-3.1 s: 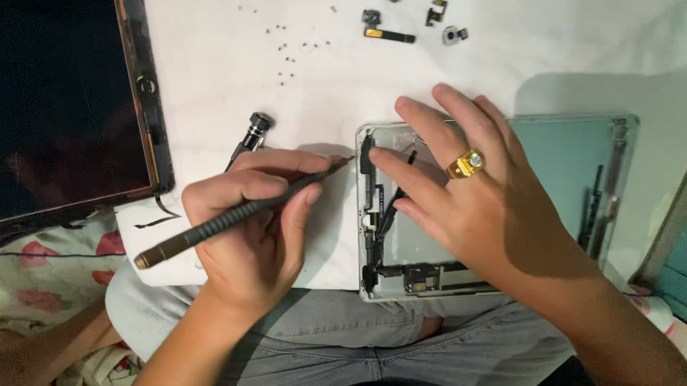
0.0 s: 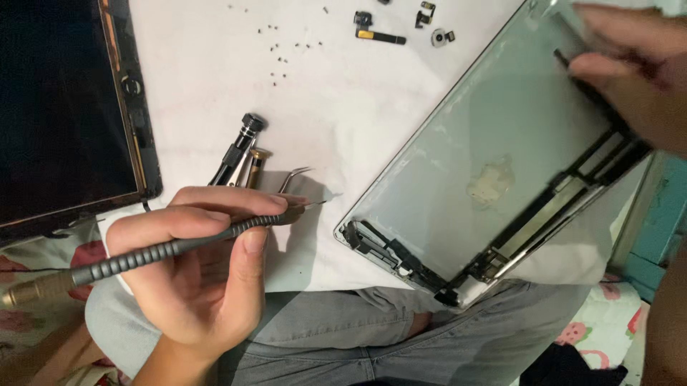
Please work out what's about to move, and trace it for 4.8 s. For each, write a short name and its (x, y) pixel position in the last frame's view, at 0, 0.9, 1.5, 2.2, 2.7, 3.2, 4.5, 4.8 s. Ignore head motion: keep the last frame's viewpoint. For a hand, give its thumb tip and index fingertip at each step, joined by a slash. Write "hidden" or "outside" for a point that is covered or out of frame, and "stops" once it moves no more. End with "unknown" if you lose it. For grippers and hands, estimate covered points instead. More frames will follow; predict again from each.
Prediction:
silver tablet back housing: (492, 177) (503, 139) (503, 139) (503, 146) (505, 145) (506, 143) (502, 139) (497, 136)
gray ribbed pry knife: (161, 252) (232, 256) (261, 193) (290, 201) (332, 267) (310, 299) (341, 289) (284, 237)
long black speaker module: (370, 244) (370, 244) (370, 244) (370, 244) (421, 198) (425, 199) (421, 199) (406, 200)
left hand: (252, 230)/(208, 226) (302, 235)/(295, 226) (330, 207)/(305, 185) (358, 211)/(339, 191) (357, 262)/(344, 262) (326, 282)/(342, 240) (382, 248)/(356, 268) (375, 162)/(304, 179)
right hand: (578, 57)/(583, 48) (499, 115)/(490, 102) (412, 186)/(417, 186) (418, 186)/(406, 165) (413, 181)/(417, 169) (417, 173)/(420, 171) (411, 209)/(423, 195) (393, 208)/(411, 169)

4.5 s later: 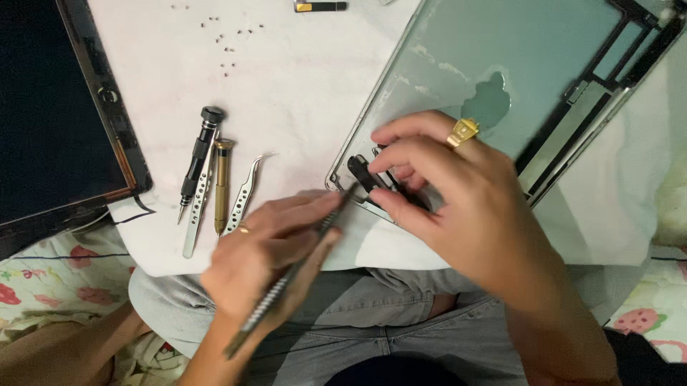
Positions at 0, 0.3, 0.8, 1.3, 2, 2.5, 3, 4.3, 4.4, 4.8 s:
silver tablet back housing: (488, 102) (489, 98) (500, 90) (483, 101) stops
gray ribbed pry knife: (290, 273) (167, 228) (155, 215) (322, 183) (351, 193) (342, 214) (294, 224) (330, 341) (377, 334) (408, 311)
long black speaker module: (370, 180) (371, 178) (382, 183) (361, 194) (376, 194) (375, 198) (367, 188) stops
left hand: (336, 232)/(306, 253) (264, 148)/(180, 172) (230, 157)/(169, 181) (307, 165)/(353, 157) (362, 188)/(371, 166) (363, 219)/(361, 197) (325, 204)/(333, 180) (379, 303)/(363, 295) (404, 286)/(384, 300) (426, 279)/(409, 288)
right hand: (374, 191)/(381, 175) (366, 190)/(374, 147) (376, 162)/(372, 148) (447, 170)/(444, 161) (521, 224)/(523, 217) (477, 259)/(471, 248) (408, 236)/(405, 199) (547, 210)/(547, 198) (504, 205)/(504, 204) (485, 222)/(490, 229)

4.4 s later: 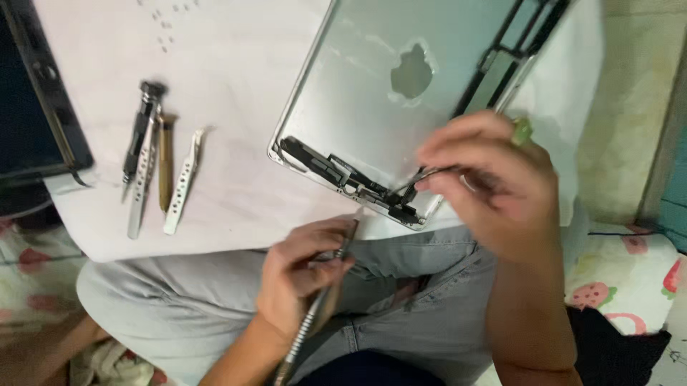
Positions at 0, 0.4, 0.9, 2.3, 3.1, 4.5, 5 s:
gray ribbed pry knife: (320, 298) (350, 276) (355, 269) (336, 184) (336, 164) hidden (41, 204)
left hand: (348, 253)/(325, 264) (368, 245)/(352, 254) (370, 240)/(352, 258) (347, 161)/(321, 185) (324, 156)/(344, 148) unknown
right hand: (432, 168)/(428, 163) (413, 182)/(417, 187) (425, 177)/(429, 182) (421, 181)/(429, 188) (416, 184)/(424, 191) (417, 181)/(424, 188) (425, 180)/(432, 189)

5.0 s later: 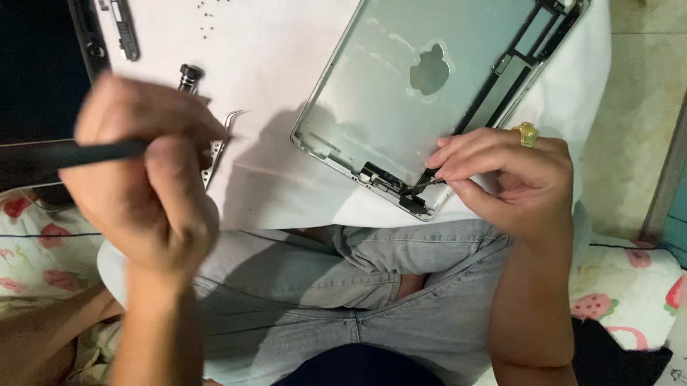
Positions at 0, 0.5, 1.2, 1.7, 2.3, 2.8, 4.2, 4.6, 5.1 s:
gray ribbed pry knife: (102, 152) (245, 249) (324, 243) (321, 236) (312, 221) (319, 228) (340, 251) (336, 254) (328, 254)
left hand: (176, 119)/(215, 125) (297, 219)/(288, 211) (373, 218)/(352, 216) (367, 204)/(350, 210) (359, 208)/(337, 206) (367, 218)/(343, 210) (378, 225)/(354, 229) (370, 226)/(352, 226) (366, 229)/(348, 229)
right hand: (438, 169)/(445, 177) (447, 165)/(454, 168) (454, 168)/(463, 165) (458, 173)/(467, 163) (461, 161)/(468, 159) (461, 164)/(469, 160) (419, 179)/(405, 177) (388, 154)/(390, 156) (418, 182)/(404, 173)

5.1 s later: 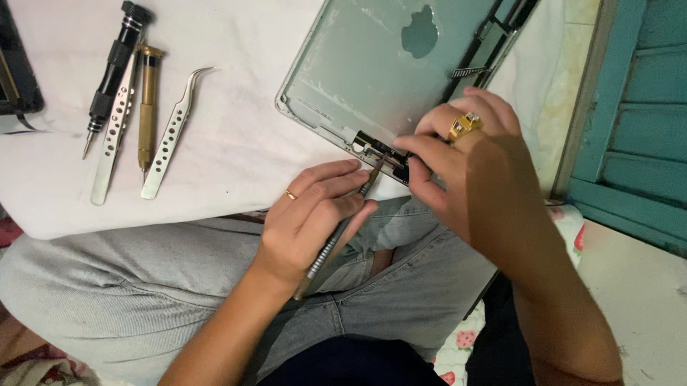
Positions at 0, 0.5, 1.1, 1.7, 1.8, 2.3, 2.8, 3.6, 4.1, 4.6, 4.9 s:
gray ribbed pry knife: (336, 234) (318, 234) (312, 234) (310, 234) (311, 233) (313, 232) (313, 232) (310, 233) (311, 231) (312, 230) (316, 227)
left hand: (375, 202)/(356, 205) (363, 209)/(346, 210) (355, 208)/(339, 210) (354, 210)/(340, 210) (354, 209)/(340, 210) (354, 206)/(343, 208) (356, 206)/(342, 206) (354, 205)/(340, 206) (353, 205)/(339, 205) (355, 206)/(338, 205) (359, 202)/(344, 204)
right hand: (414, 152)/(400, 144) (412, 157)/(398, 156) (415, 148)/(399, 153) (395, 146)/(400, 159) (397, 145)/(402, 159) (399, 147)/(403, 157) (410, 164)/(399, 144) (394, 142)/(400, 155) (397, 144)/(400, 158) stops

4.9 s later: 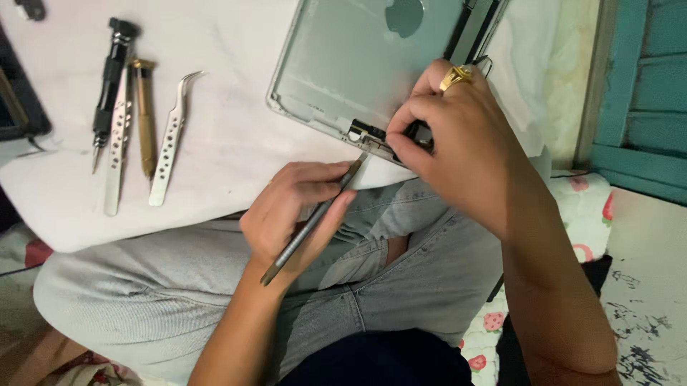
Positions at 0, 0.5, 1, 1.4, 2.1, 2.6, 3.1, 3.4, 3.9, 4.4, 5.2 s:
silver tablet back housing: (404, 21) (406, 11) (408, 10) (407, 14) (414, 11) (407, 15) (406, 14) (407, 6) stops
gray ribbed pry knife: (313, 220) (325, 209) (331, 201) (327, 201) (330, 171) (345, 183) (340, 189) (351, 181) (348, 165) (349, 179) (372, 235)
left hand: (354, 191)/(339, 195) (363, 192)/(344, 188) (361, 201)/(338, 196) (355, 204)/(334, 198) (360, 177)/(340, 153) (373, 185)/(348, 171) (361, 193)/(342, 182) (365, 188)/(346, 179) (370, 175)/(352, 152) (371, 186)/(350, 172) (354, 241)/(371, 204)
right hand: (393, 131)/(398, 142) (393, 130)/(407, 145) (404, 161)/(392, 142) (414, 136)/(407, 120) (435, 106)/(428, 108) (422, 145)/(433, 107) (398, 156)/(418, 111) (426, 87)/(426, 109) (399, 87)/(401, 86) stops

